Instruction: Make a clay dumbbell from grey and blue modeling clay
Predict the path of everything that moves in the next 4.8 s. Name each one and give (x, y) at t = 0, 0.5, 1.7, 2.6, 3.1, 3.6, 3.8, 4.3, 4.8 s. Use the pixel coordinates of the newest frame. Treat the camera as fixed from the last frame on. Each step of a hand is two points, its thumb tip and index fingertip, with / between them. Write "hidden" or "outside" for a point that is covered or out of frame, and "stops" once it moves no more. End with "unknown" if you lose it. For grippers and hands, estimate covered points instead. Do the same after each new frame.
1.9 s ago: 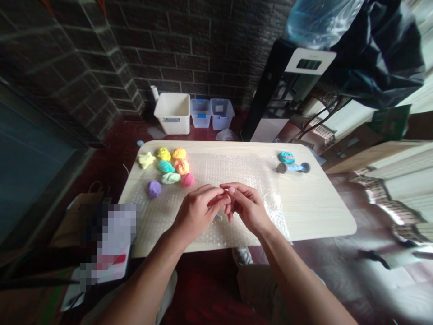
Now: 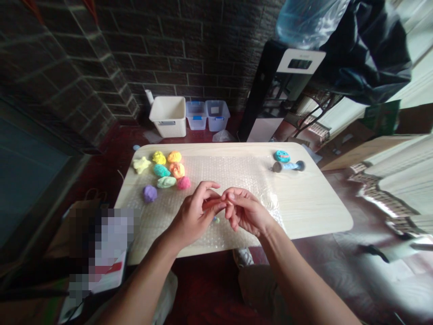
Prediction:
left hand: (224, 202)/(220, 191) (221, 204)/(223, 203) (217, 205)/(222, 198) (216, 202)/(220, 201) (220, 199)/(220, 198) (221, 201)/(222, 198) (216, 198)/(220, 198) (220, 202)/(221, 201) (221, 198)/(220, 201)
right hand: (229, 193)/(223, 200) (221, 203)/(222, 199) (223, 202)/(222, 199) (220, 202)/(218, 197) (222, 200)/(218, 194) (222, 198)/(220, 197) (219, 202)/(219, 196) (220, 199)/(218, 199) (223, 203)/(222, 191)

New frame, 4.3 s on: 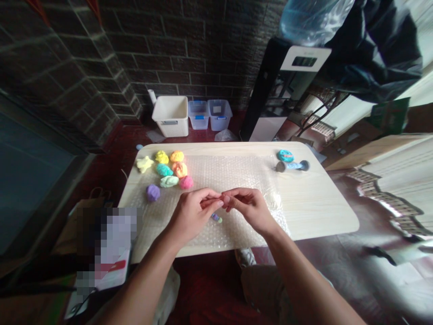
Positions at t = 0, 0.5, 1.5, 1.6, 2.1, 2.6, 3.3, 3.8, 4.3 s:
orange clay stick: (216, 200) (219, 197) (219, 202) (219, 202) (218, 202) (218, 205) (220, 203) (226, 199) (228, 197)
left hand: (223, 201)/(224, 201) (225, 198)/(224, 201) (232, 204)/(218, 193) (232, 204)/(218, 193) (230, 203)/(218, 191) (231, 207)/(220, 192) (229, 205)/(226, 196) (229, 201)/(228, 207) (229, 201)/(226, 210)
right hand: (224, 199)/(221, 199) (227, 203)/(225, 191) (231, 196)/(226, 198) (232, 196)/(224, 197) (232, 196)/(220, 195) (232, 198)/(227, 205) (233, 202)/(220, 201) (239, 194)/(232, 197) (240, 193)/(228, 190)

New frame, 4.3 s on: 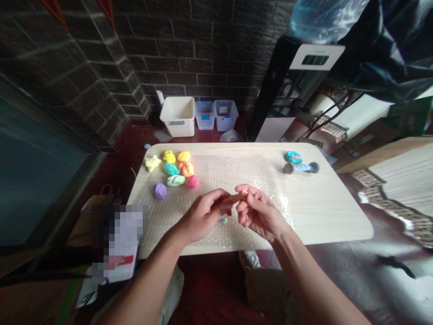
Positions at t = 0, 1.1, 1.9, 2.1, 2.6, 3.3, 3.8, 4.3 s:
orange clay stick: (235, 198) (236, 206) (238, 200) (238, 199) (240, 201) (240, 202) (236, 203) (235, 204)
left hand: (235, 202)/(232, 211) (239, 208)/(238, 214) (236, 203)/(239, 208) (236, 202)/(238, 209) (237, 204)/(240, 211) (238, 205)/(242, 214) (240, 210)/(238, 215) (238, 210)/(234, 214)
right hand: (247, 194)/(234, 190) (244, 192)/(240, 206) (250, 200)/(233, 193) (249, 200)/(233, 193) (248, 208)/(235, 191) (248, 203)/(234, 191) (239, 205)/(234, 203) (237, 210)/(234, 203)

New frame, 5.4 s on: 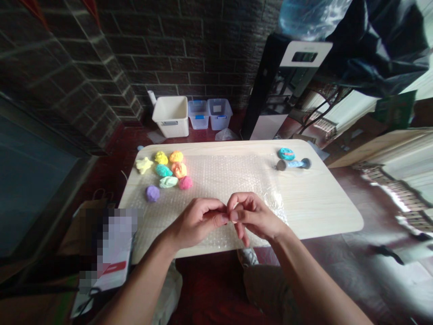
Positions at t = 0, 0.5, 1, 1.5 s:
right hand: (228, 217)/(230, 215) (228, 215)/(231, 215) (228, 212)/(233, 219) (231, 206)/(231, 214)

